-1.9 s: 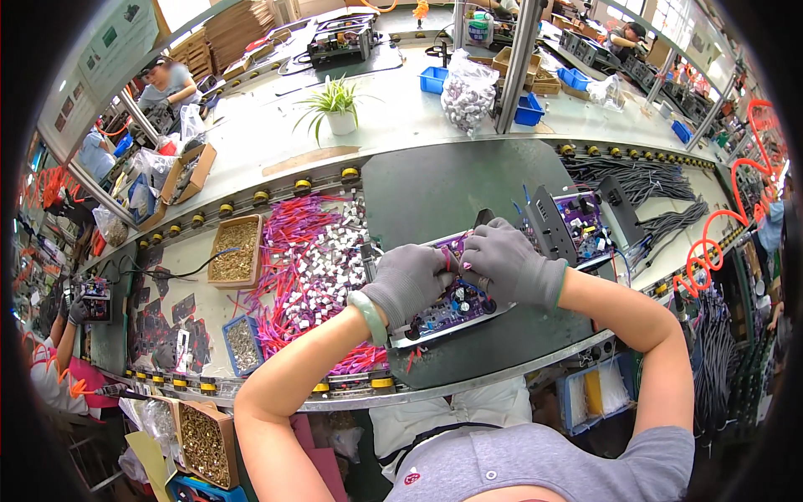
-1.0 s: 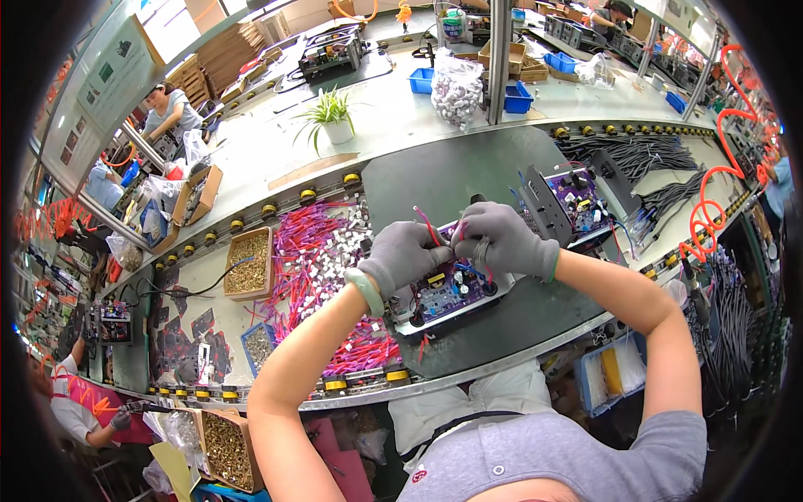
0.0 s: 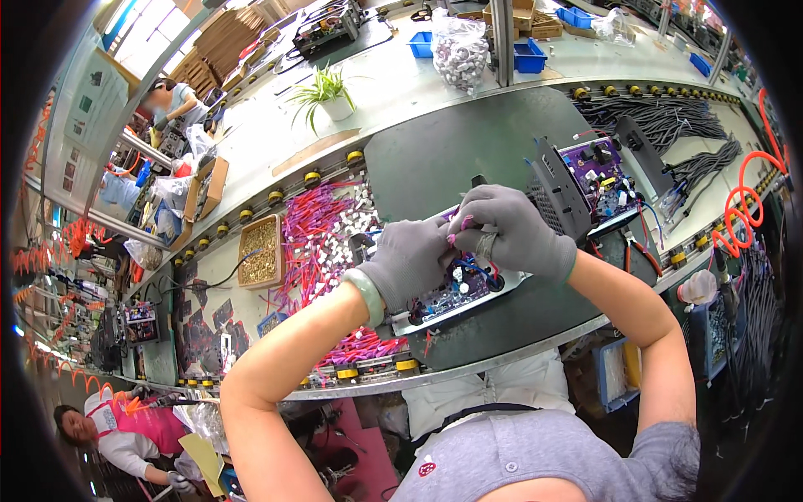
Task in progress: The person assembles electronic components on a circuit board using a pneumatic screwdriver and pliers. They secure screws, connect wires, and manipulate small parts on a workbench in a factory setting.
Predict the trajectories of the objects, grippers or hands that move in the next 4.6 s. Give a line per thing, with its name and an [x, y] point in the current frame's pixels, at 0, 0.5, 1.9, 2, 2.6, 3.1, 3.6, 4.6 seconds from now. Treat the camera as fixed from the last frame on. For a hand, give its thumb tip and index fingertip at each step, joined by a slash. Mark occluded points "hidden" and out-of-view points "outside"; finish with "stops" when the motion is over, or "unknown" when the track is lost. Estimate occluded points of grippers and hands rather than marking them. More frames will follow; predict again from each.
metal chassis with purple circuit board: [452, 286] [446, 276] [453, 279] [454, 278] [453, 276] [435, 271] stops
left hand: [445, 254]/[451, 238] [454, 246]/[448, 235] [475, 222]/[468, 224] [477, 220]/[471, 222] [466, 220]/[457, 220] [457, 222]/[450, 222] [457, 219]/[449, 206] [457, 227]/[451, 228]
right hand: [461, 241]/[461, 234] [468, 226]/[466, 219] [505, 217]/[490, 194] [503, 217]/[489, 193] [498, 213]/[489, 190] [490, 213]/[487, 199] [489, 214]/[486, 196] [488, 217]/[488, 187]

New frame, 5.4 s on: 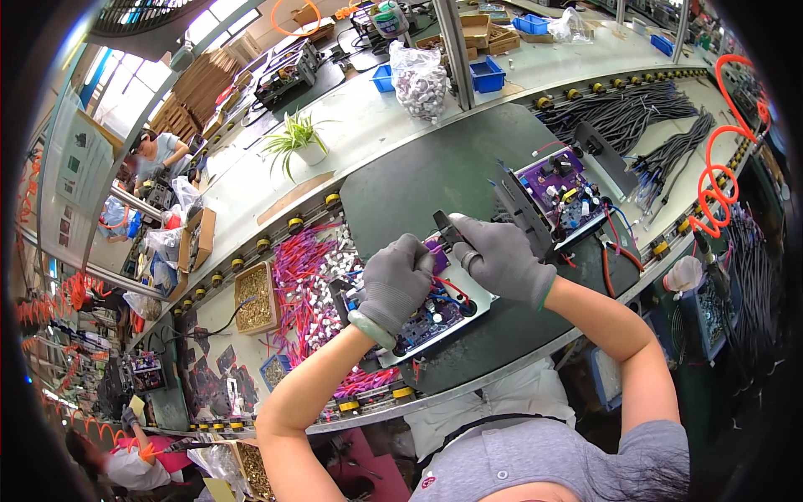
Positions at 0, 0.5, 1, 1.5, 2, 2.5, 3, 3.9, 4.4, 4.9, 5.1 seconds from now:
metal chassis with purple circuit board: [424, 309] [423, 315] [299, 345] stops
metal chassis with purple circuit board: [563, 193] [563, 193] [546, 202] [530, 210] [457, 246] [458, 244] [460, 246] [453, 251] [458, 257] [451, 244] [452, 242]
dark green work pallet: [474, 226] [474, 226] [475, 246] [456, 243] [403, 276] stops
left hand: [428, 256]/[419, 253] [434, 251]/[427, 252] [504, 233]/[494, 194] [501, 273]/[490, 207] [425, 307]/[393, 239] [425, 307]/[401, 244] [421, 308]/[405, 250] [413, 310]/[394, 254] [493, 239]/[496, 218] [479, 233]/[471, 232] [496, 235]/[481, 223]
right hand: [460, 247]/[457, 217] [461, 249]/[456, 221] [567, 168]/[569, 139] [580, 185]/[584, 188] [489, 181]/[487, 148] [468, 191]/[460, 189] [482, 190]/[480, 190] [482, 202]/[465, 193] [497, 231]/[497, 224] [489, 232]/[493, 226] [497, 226]/[499, 225]

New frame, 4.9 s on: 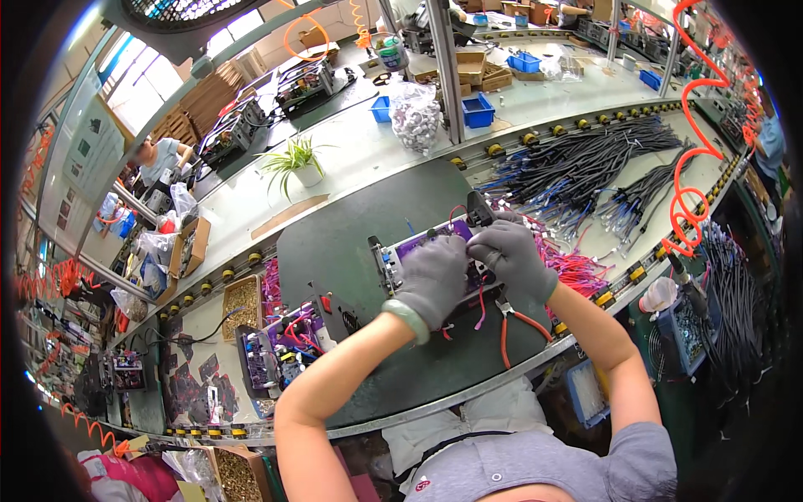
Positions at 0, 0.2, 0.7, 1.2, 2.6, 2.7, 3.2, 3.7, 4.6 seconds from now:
left hand: [462, 254]/[455, 253] [477, 256]/[464, 245] [493, 318]/[486, 291] [493, 325]/[487, 310] [490, 298]/[484, 302] [487, 289]/[489, 296] [498, 324]/[493, 300] [503, 329]/[498, 304] [428, 278]/[424, 268]
right hand: [472, 253]/[476, 248] [479, 248]/[481, 247] [474, 256]/[476, 254] [477, 261]/[479, 257] [498, 301]/[492, 295] [492, 294]/[491, 286] [483, 244]/[484, 247] [489, 252]/[489, 251] [457, 342]/[450, 330]

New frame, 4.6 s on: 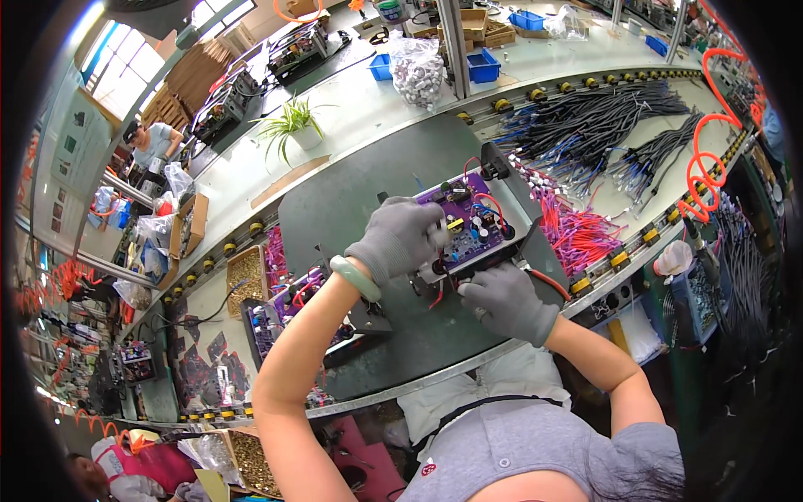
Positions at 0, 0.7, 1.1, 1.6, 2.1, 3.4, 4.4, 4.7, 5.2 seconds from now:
left hand: [439, 236]/[433, 226] [419, 200]/[413, 198] [419, 199]/[416, 198] [417, 202]/[414, 200] [423, 202]/[419, 201] [407, 212]/[396, 208] [387, 227]/[389, 229] [406, 228]/[398, 218] [395, 245]/[385, 233]
right hand: [473, 303]/[465, 291] [447, 265]/[442, 259] [436, 265]/[440, 258] [430, 265]/[424, 252] [433, 268]/[430, 259] [418, 222]/[418, 211] [414, 231]/[413, 223] [409, 240]/[415, 229] [410, 224]/[407, 228]

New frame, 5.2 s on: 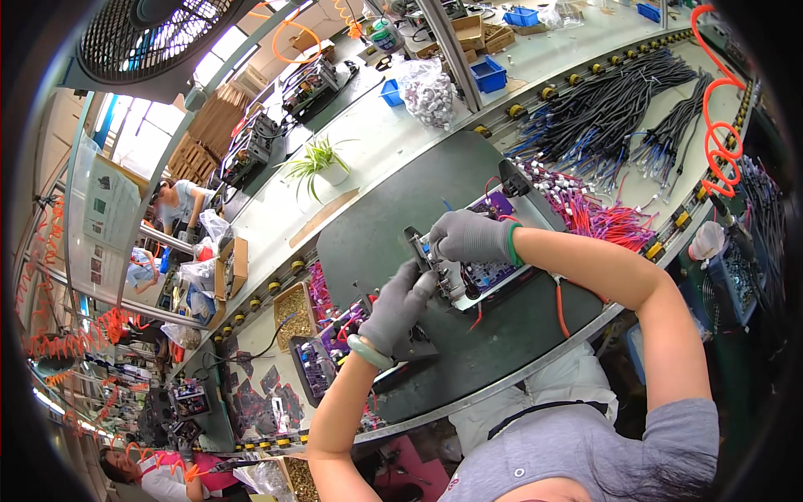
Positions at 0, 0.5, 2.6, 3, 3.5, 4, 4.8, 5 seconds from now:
short wire with white connector: hidden hidden hidden hidden hidden [552, 184] [573, 137] [508, 170]
left hand: [429, 273]/[419, 261] [434, 277]/[431, 268] [287, 363]/[289, 356] [249, 359]/[251, 352] [301, 301]/[298, 290] [296, 323]/[295, 311] [438, 228]/[439, 205] [524, 202]/[518, 180]
right hand: [442, 250]/[439, 254] [446, 260]/[447, 266] [556, 202]/[556, 190] [575, 215]/[575, 210] [549, 221]/[538, 217] [563, 191]/[553, 185] [578, 170]/[560, 139] [524, 188]/[499, 121]

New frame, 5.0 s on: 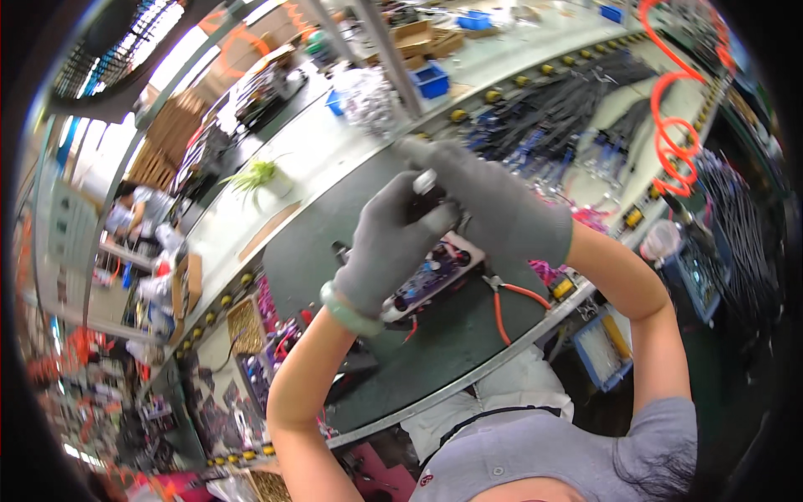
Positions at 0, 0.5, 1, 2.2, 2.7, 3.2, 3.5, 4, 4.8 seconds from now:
short wire with white connector: [425, 183] [388, 217] [388, 220] hidden hidden hidden hidden hidden hidden
thin red wire with connector: hidden hidden hidden hidden hidden hidden hidden [576, 207] [585, 175]
left hand: [443, 215]/[440, 192] [393, 237]/[392, 235] [392, 246]/[387, 244] [365, 247]/[352, 250] [362, 273]/[354, 269] [363, 274]/[356, 272] [341, 279]/[349, 275] [343, 279]/[335, 267] [417, 270]/[417, 241]
right hand: [445, 201]/[409, 136] [432, 226]/[398, 188] [445, 217]/[431, 210] [399, 236]/[394, 233] [384, 247]/[379, 247] [378, 250]/[376, 251] [374, 271]/[359, 255] [581, 224]/[572, 215] [580, 164]/[574, 167]

